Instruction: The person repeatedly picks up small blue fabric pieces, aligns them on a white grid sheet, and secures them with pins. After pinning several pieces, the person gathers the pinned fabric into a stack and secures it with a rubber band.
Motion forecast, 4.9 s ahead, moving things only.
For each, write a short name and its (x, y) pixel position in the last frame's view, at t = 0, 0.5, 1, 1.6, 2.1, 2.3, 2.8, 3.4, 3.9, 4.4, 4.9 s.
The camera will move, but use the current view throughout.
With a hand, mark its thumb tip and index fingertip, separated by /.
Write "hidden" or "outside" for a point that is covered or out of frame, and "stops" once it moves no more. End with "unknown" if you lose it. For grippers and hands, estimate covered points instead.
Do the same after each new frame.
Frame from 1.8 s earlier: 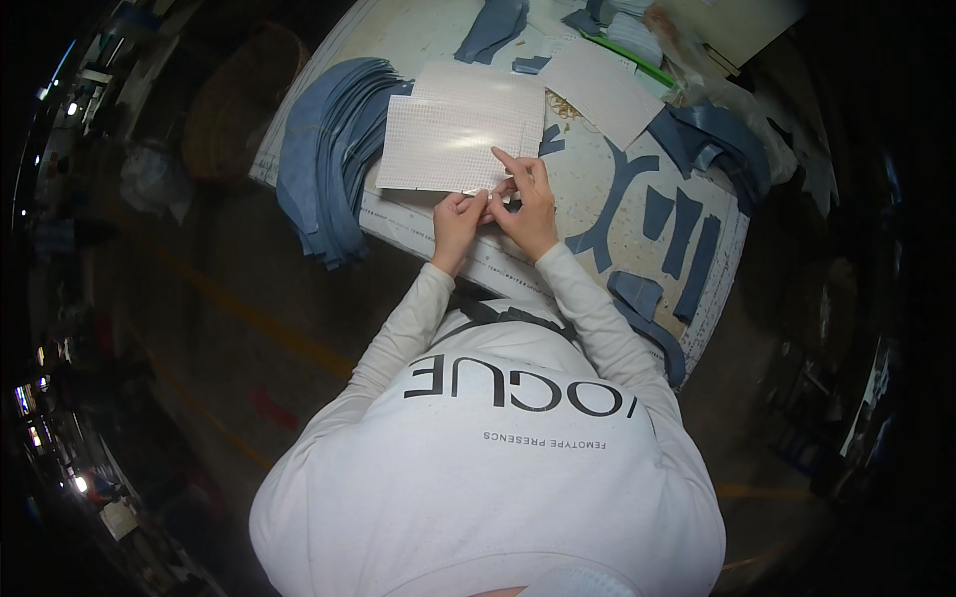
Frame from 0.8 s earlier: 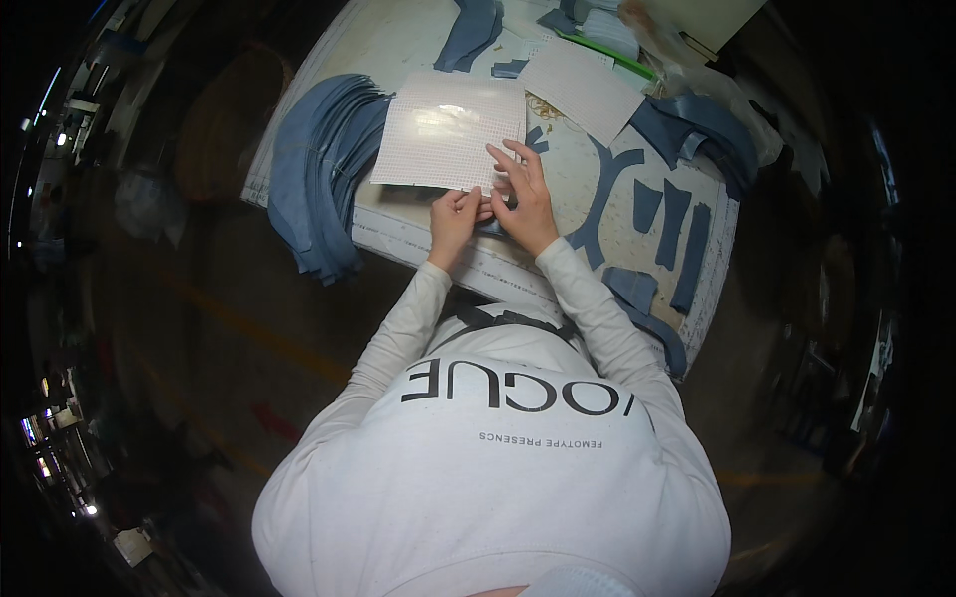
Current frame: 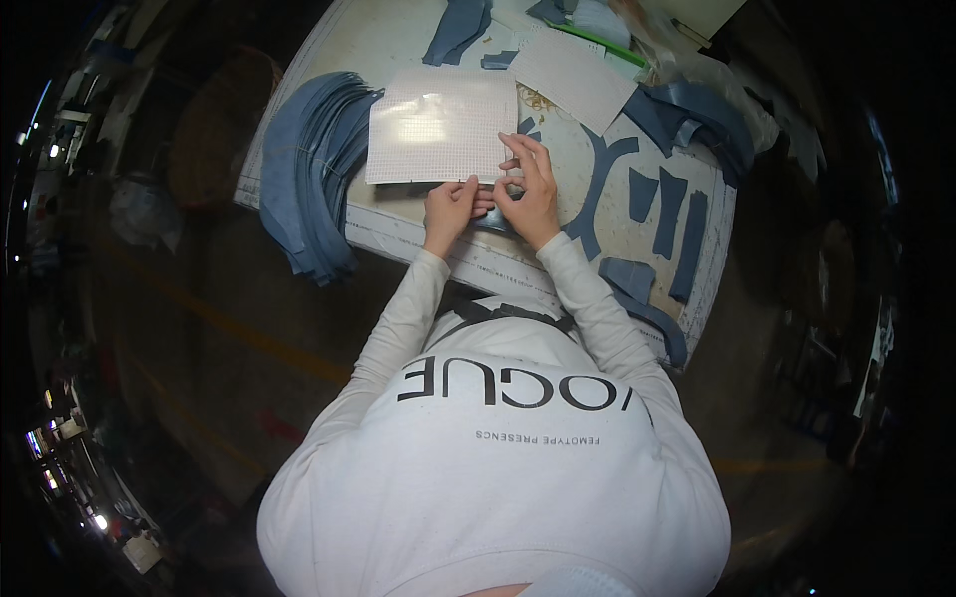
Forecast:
left hand: (478, 178)/(484, 195) (508, 232)/(508, 210) (497, 227)/(505, 206) (503, 227)/(505, 209) (497, 219)/(499, 206) (504, 227)/(501, 212) (498, 221)/(500, 208) (494, 222)/(497, 208) (495, 222)/(499, 210) (501, 232)/(499, 213) (510, 232)/(504, 214)
right hand: (504, 184)/(500, 140) (528, 220)/(531, 215) (527, 217)/(529, 212) (522, 219)/(515, 187) (522, 215)/(521, 196) (530, 207)/(525, 190) (527, 217)/(531, 179) (535, 209)/(535, 188) (531, 208)/(531, 193) (523, 217)/(513, 203) (541, 207)/(545, 196)

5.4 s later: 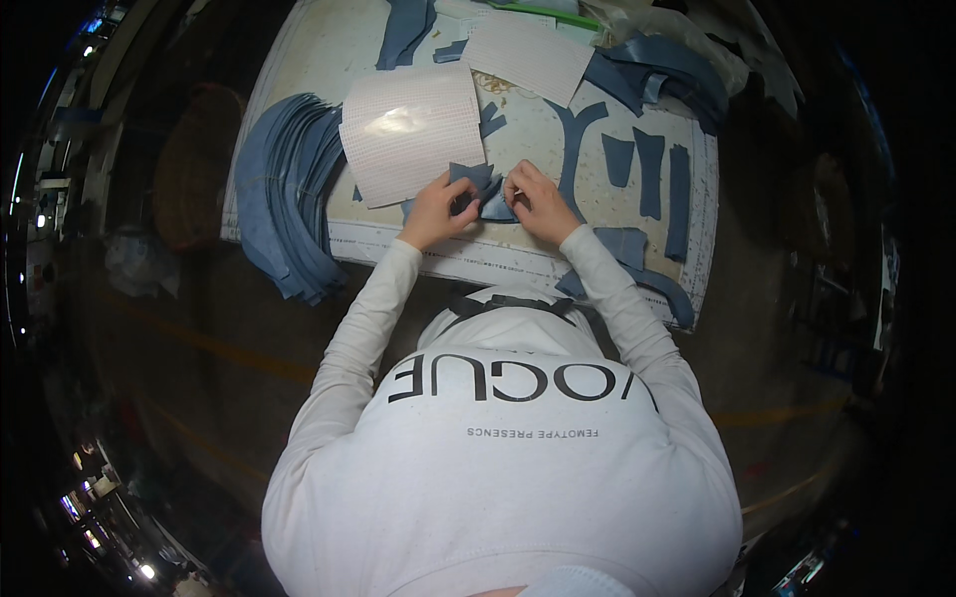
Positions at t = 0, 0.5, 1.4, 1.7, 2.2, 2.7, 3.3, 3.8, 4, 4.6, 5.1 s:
white grid sticker sheet: (412, 152) (412, 152) (414, 154) (386, 135) (411, 164) (409, 159) (412, 158) (408, 153) stops
small stack of blue fabric pieces: (478, 199) (474, 198) (512, 131) (517, 135) stops
left hand: (478, 207)/(474, 195) (478, 218)/(476, 199) (369, 184)/(358, 183) (332, 178)/(330, 178) (438, 189)/(449, 188) (451, 191)/(459, 187) (444, 188)/(456, 188) (441, 186)/(450, 184) (439, 188)/(444, 184) stops
right hand: (518, 202)/(512, 194) (511, 193)/(503, 187) (549, 132)/(553, 122) (543, 130)/(551, 113) (467, 173)/(466, 144) (466, 185)/(466, 173) (463, 189)/(462, 179) (460, 186)/(450, 155) (455, 189)/(438, 156) (452, 187)/(434, 150) (451, 188)/(435, 149)

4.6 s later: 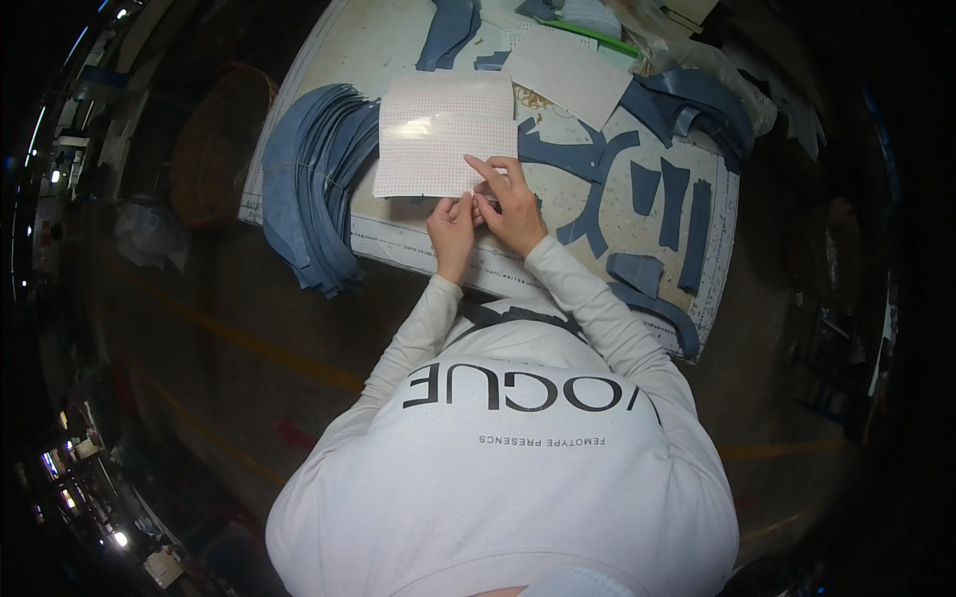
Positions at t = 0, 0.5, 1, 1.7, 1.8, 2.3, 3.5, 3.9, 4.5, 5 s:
white grid sticker sheet: (445, 151) (442, 155) (447, 155) (448, 154) (449, 154) (446, 154) (415, 145) stops
left hand: (466, 194)/(472, 195) (467, 194)/(472, 196) (467, 192)/(474, 192) (466, 193)/(475, 203) (466, 193)/(475, 200) (460, 191)/(463, 191) (481, 201)/(480, 197) (508, 235)/(509, 214) (503, 227)/(512, 206) (509, 232)/(510, 209)
right hand: (482, 197)/(469, 158) (481, 197)/(471, 157) (489, 191)/(502, 135) (476, 193)/(463, 147) (477, 193)/(463, 146) (479, 196)/(461, 153) (538, 209)/(542, 202) (527, 220)/(529, 216) (531, 224)/(532, 217) (531, 220)/(527, 195)

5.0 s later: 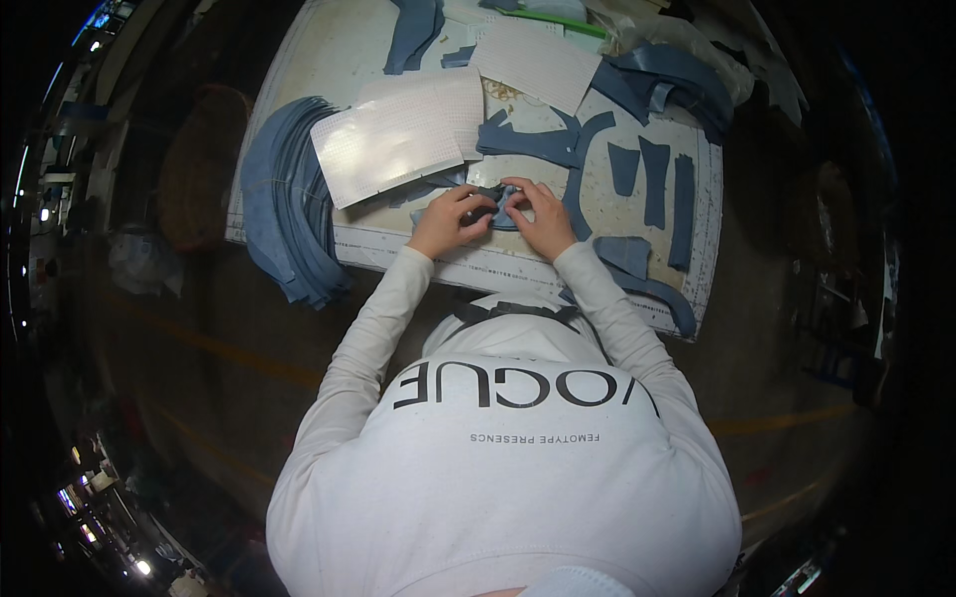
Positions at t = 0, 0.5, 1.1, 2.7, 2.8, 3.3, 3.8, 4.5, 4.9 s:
left hand: (491, 227)/(490, 204) (489, 225)/(490, 209) (496, 227)/(492, 210) (487, 228)/(487, 210) (486, 222)/(488, 206) (494, 231)/(490, 212) (480, 218)/(489, 205) (488, 223)/(489, 195) (406, 185)/(411, 186)
right hand: (512, 212)/(506, 188) (518, 201)/(516, 177) (523, 197)/(521, 173) (519, 209)/(517, 194) (518, 212)/(514, 195) (525, 196)/(529, 183) (517, 210)/(522, 194) (517, 190)/(512, 202) (508, 198)/(511, 179)

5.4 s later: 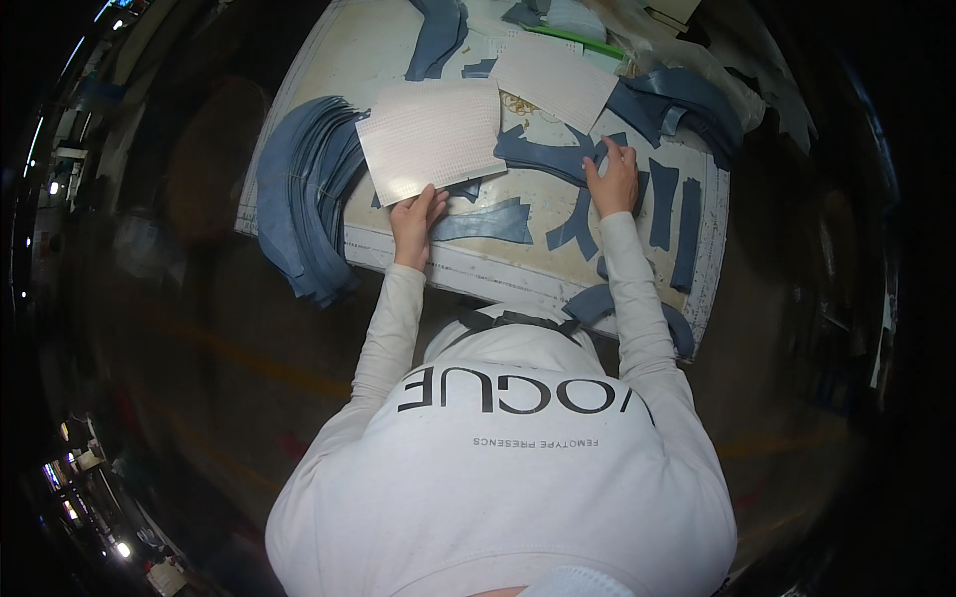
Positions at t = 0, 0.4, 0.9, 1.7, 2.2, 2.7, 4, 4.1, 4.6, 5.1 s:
white grid sticker sheet: (430, 151) (424, 147) (432, 140) (434, 144) (444, 134) stops
left hand: (427, 186)/(434, 188) (414, 185)/(423, 185) (439, 188)/(443, 187) (443, 185)/(451, 188) (452, 180)/(450, 184) (497, 242)/(500, 223) (495, 239)/(497, 227) (496, 242)/(497, 227) (491, 222)/(487, 215) (479, 207)/(477, 207)
right hand: (594, 159)/(604, 140) (471, 187)/(459, 169) (457, 187)/(456, 179) (454, 187)/(450, 169) (510, 195)/(510, 186) (521, 231)/(524, 226) (524, 229)/(521, 216) (526, 225)/(524, 214) (533, 210)/(535, 199) (512, 219)/(510, 207)

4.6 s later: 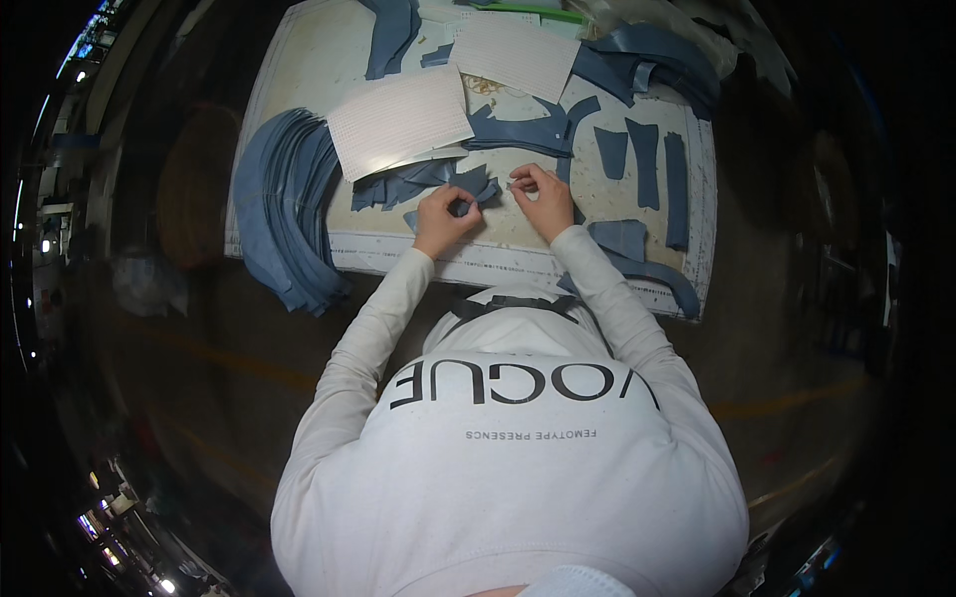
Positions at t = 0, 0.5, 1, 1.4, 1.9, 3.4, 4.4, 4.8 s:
small stack of blue fabric pieces: (463, 196) (459, 192) (471, 207) (472, 208) (530, 121) (485, 159) (579, 191) (663, 242)
rubber band: hidden hidden hidden hidden hidden (522, 130) (567, 187) (658, 243)
left hand: (473, 207)/(468, 201) (459, 194)/(457, 195) (469, 218)/(460, 184) (470, 225)/(459, 203) (476, 136)/(495, 121) (491, 168)/(495, 159) (550, 219)/(542, 202) (605, 228)/(595, 225)
right hand: (514, 189)/(514, 177) (494, 201)/(490, 190) (515, 184)/(517, 182) (497, 202)/(497, 188) (567, 129)/(555, 123) (541, 107)/(539, 101) (553, 196)/(561, 154) (669, 242)/(685, 218)

